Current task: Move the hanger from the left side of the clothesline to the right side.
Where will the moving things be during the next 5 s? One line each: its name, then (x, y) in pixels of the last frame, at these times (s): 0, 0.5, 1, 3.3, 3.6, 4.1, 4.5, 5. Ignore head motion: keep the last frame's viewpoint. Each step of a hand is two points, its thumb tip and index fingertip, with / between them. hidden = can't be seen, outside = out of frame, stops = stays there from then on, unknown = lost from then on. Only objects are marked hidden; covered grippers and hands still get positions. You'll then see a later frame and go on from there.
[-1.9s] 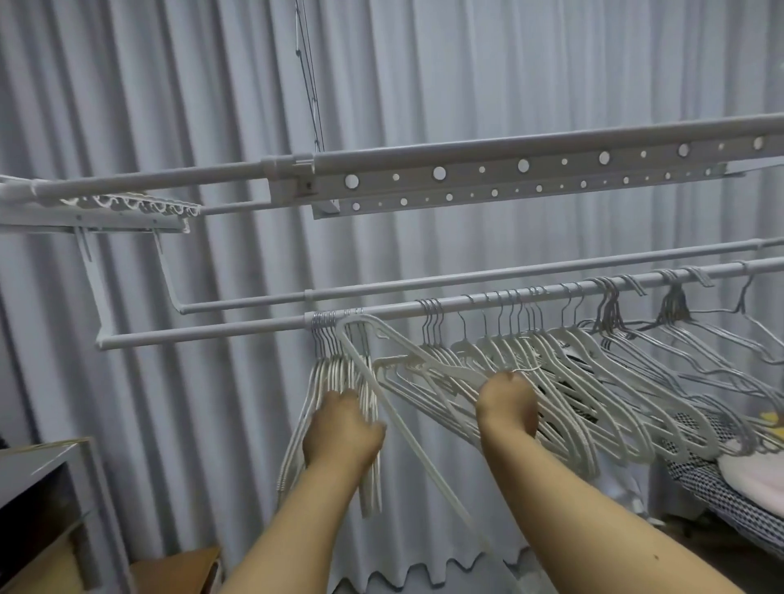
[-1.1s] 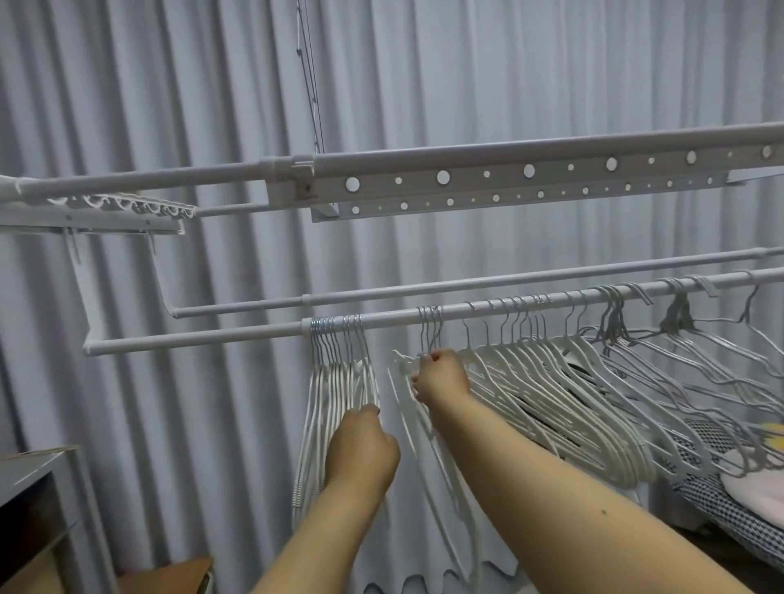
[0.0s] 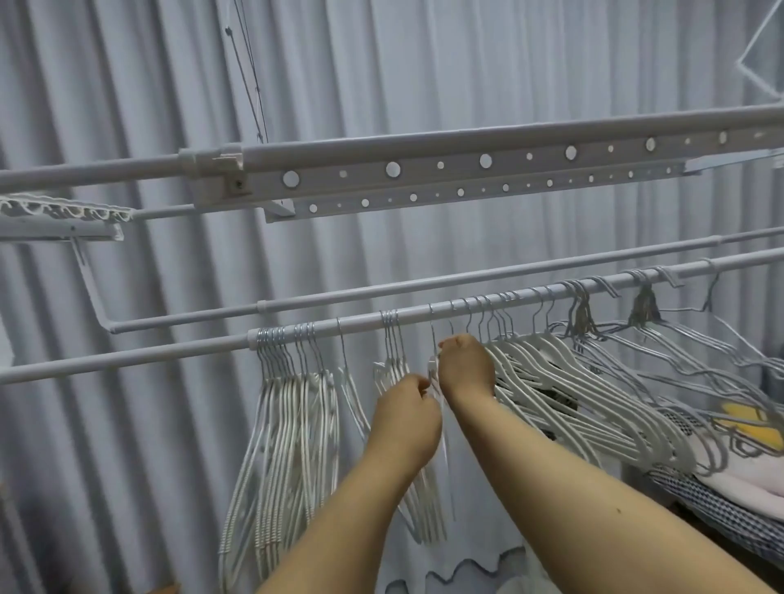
white plastic hanger: (439, 410) (439, 390) (451, 396) (408, 411) (413, 406) (403, 413) (403, 413) hidden
white plastic hanger: hidden (473, 377) (473, 377) (473, 377) (479, 381) (470, 414) (459, 409) (467, 410)
bunch of white plastic hangers: (404, 435) (409, 414) (409, 414) (408, 433) (413, 421) (412, 429) stops
left hand: (422, 390)/(427, 376) (443, 429)/(436, 413) (459, 383)/(467, 381) (395, 400)/(375, 397) (425, 383)/(420, 369) (475, 426)/(469, 421) (458, 407)/(470, 414) (465, 389)/(478, 389)
right hand: (453, 346)/(441, 347) (454, 372)/(443, 380) (471, 370)/(457, 376) (403, 353)/(398, 358) (460, 331)/(452, 345) (462, 340)/(461, 364) (468, 343)/(451, 380) (480, 351)/(465, 386)

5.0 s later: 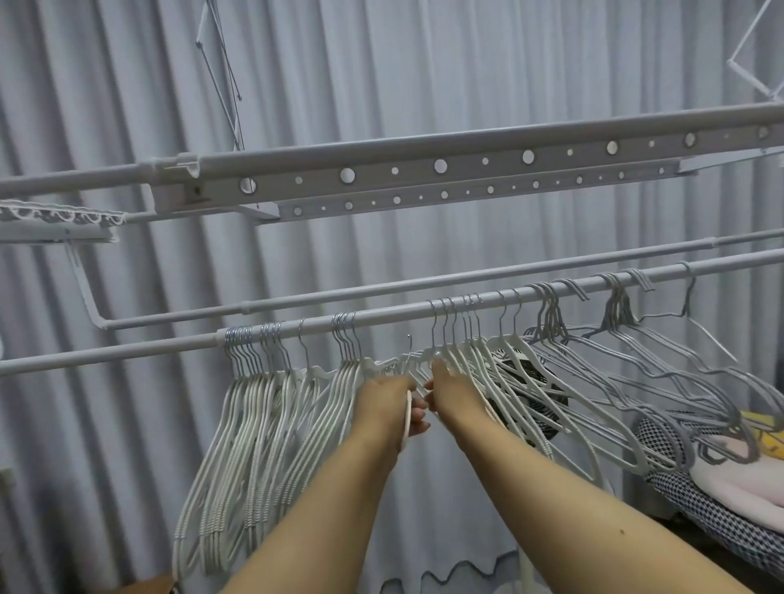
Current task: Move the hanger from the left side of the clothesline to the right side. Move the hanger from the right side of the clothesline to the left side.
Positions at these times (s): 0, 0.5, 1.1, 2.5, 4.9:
bunch of white plastic hangers: (331, 429) (331, 429) (342, 423) (338, 433) (355, 425)
left hand: (412, 390)/(423, 389) (396, 345)/(399, 362) (337, 433)/(330, 382) (341, 423)/(336, 382) (484, 394)/(477, 394)
right hand: (437, 353)/(425, 387) (422, 372)/(410, 398) (507, 395)/(495, 400) (389, 351)/(388, 339) (511, 350)/(506, 360)

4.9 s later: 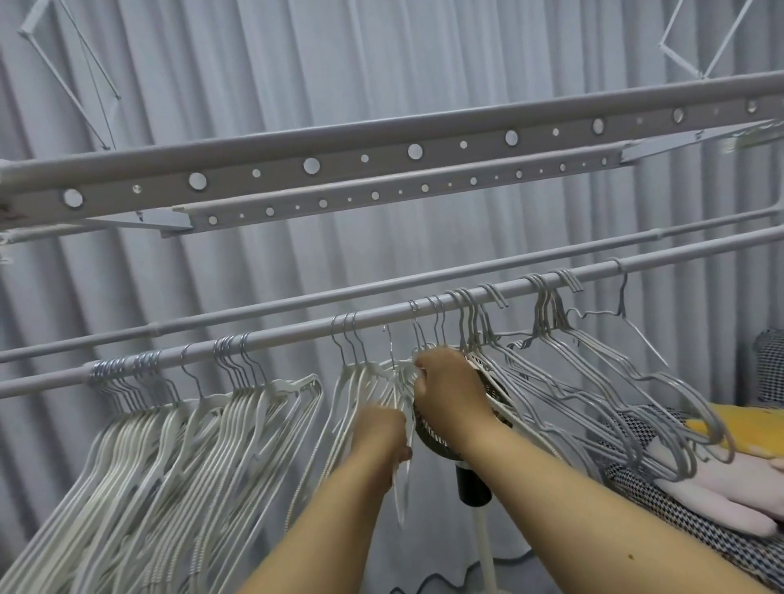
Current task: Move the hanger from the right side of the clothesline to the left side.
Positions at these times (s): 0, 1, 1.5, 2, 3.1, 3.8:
white plastic hanger: (402, 429) (369, 435) (418, 445) (349, 425) (329, 407) (329, 407)
white plastic hanger: hidden hidden hidden hidden (415, 417) (397, 409)
small bunch of white plastic hangers: (349, 416) (346, 442) (328, 457) (332, 449) (324, 421) (324, 421)
left hand: (398, 418)/(397, 416) (359, 456)/(332, 410) (329, 455)/(330, 413) (336, 428)/(323, 408) (430, 427)/(447, 435) (388, 386)/(400, 388)
right hand: (425, 367)/(421, 379) (471, 369)/(445, 396) (497, 373)/(481, 398) (358, 360)/(357, 348) (418, 378)/(402, 388) (423, 364)/(396, 387)

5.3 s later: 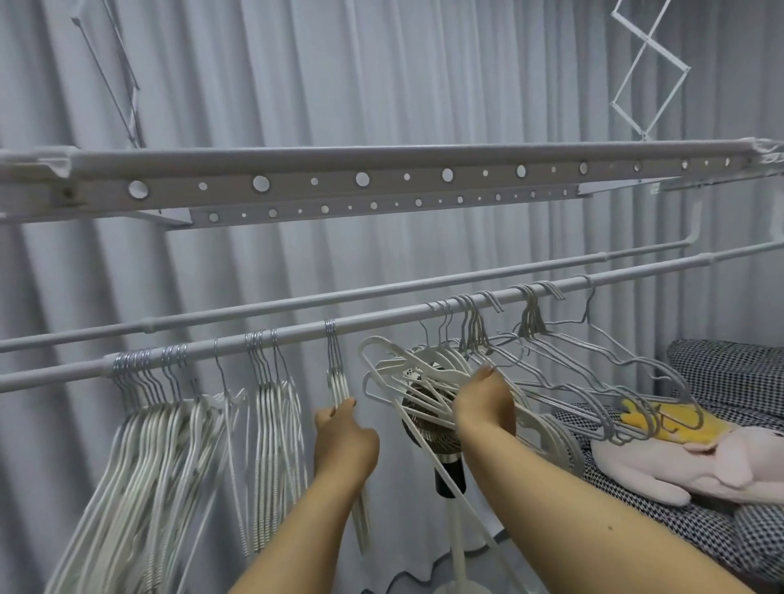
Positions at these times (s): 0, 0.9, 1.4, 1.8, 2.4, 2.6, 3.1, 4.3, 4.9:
white plastic hanger: (447, 416) (350, 410) hidden hidden hidden hidden hidden hidden hidden
white plastic hanger: (439, 374) (439, 374) (424, 389) (416, 404) (402, 419) (398, 433) (417, 409) (377, 415) (371, 408)
small bunch of white plastic hangers: (347, 435) (325, 446) (335, 426) (335, 426) (335, 426) (335, 426) (337, 444) (342, 446) (347, 431)
left hand: (360, 433)/(350, 395) (351, 400)/(342, 378) (393, 396)/(389, 380) (425, 410)/(416, 407) (411, 396)/(413, 396) (405, 398)/(426, 402) (352, 419)/(331, 372) (344, 402)/(326, 377) (447, 350)/(444, 335)
right hand: (494, 362)/(479, 380) (371, 371)/(364, 364) (458, 386)/(467, 382) (424, 359)/(415, 391) (430, 365)/(426, 395) (424, 374)/(422, 404) (483, 376)/(458, 401) (368, 380)/(363, 363) (498, 332)/(488, 335)

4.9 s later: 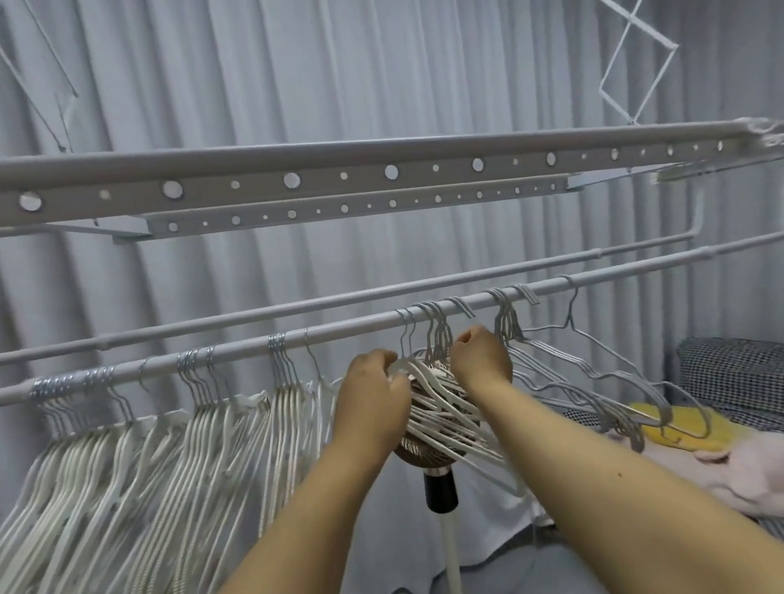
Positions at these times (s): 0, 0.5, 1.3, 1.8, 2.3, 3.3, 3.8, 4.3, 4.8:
gray wire hanger: hidden (621, 378) (674, 371) (619, 361) (644, 377) (563, 388) (535, 384) (467, 392) (442, 397)
bunch of white and gray hangers: (447, 398) (469, 415) (469, 415) (469, 415) (469, 415) (428, 427) (399, 442) (405, 434) (411, 433)
left hand: (398, 365)/(399, 348) (505, 347)/(500, 354) (495, 364)/(498, 368) (482, 346)/(480, 347) (475, 362)/(489, 364) (429, 407)/(421, 377) (393, 415)/(376, 375) (400, 416)/(382, 375) (405, 409)/(384, 374)
right hand: (467, 341)/(458, 344) (517, 354)/(516, 361) (520, 386)/(509, 386) (548, 378)/(541, 377) (496, 362)/(489, 369) (573, 375)/(563, 389) (547, 369)/(539, 378) (435, 348)/(431, 336) (415, 374)/(409, 348)

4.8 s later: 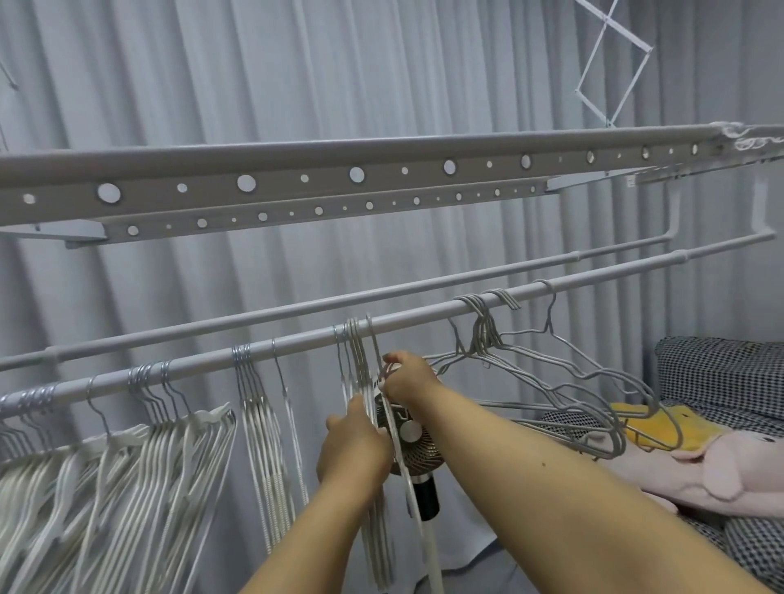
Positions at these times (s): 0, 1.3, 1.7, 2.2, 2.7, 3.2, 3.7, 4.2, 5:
gray wire hanger: (394, 429) (426, 393) (426, 393) hidden hidden hidden hidden hidden hidden
gray wire hanger: (496, 392) (462, 411) (448, 406) (426, 426) (448, 413) (490, 423) (454, 411) (398, 435) (395, 458)
bunch of white and gray hangers: (370, 459) (407, 413) (407, 413) (407, 413) (395, 459) (380, 459) (376, 463) (367, 467) (377, 450)
left hand: (373, 425)/(353, 388) (473, 403)/(486, 414) (450, 379)/(455, 379) (439, 387)/(441, 397) (403, 386)/(386, 383) (376, 434)/(372, 382) (388, 422)/(374, 382) (380, 418)/(371, 389) (422, 389)/(427, 365)
right hand: (386, 386)/(381, 358) (455, 381)/(450, 389) (461, 364)/(457, 384) (455, 363)/(453, 389) (507, 370)/(488, 391) (562, 376)/(552, 393) (465, 360)/(467, 354) (395, 374)/(382, 365) (515, 388)/(527, 370)

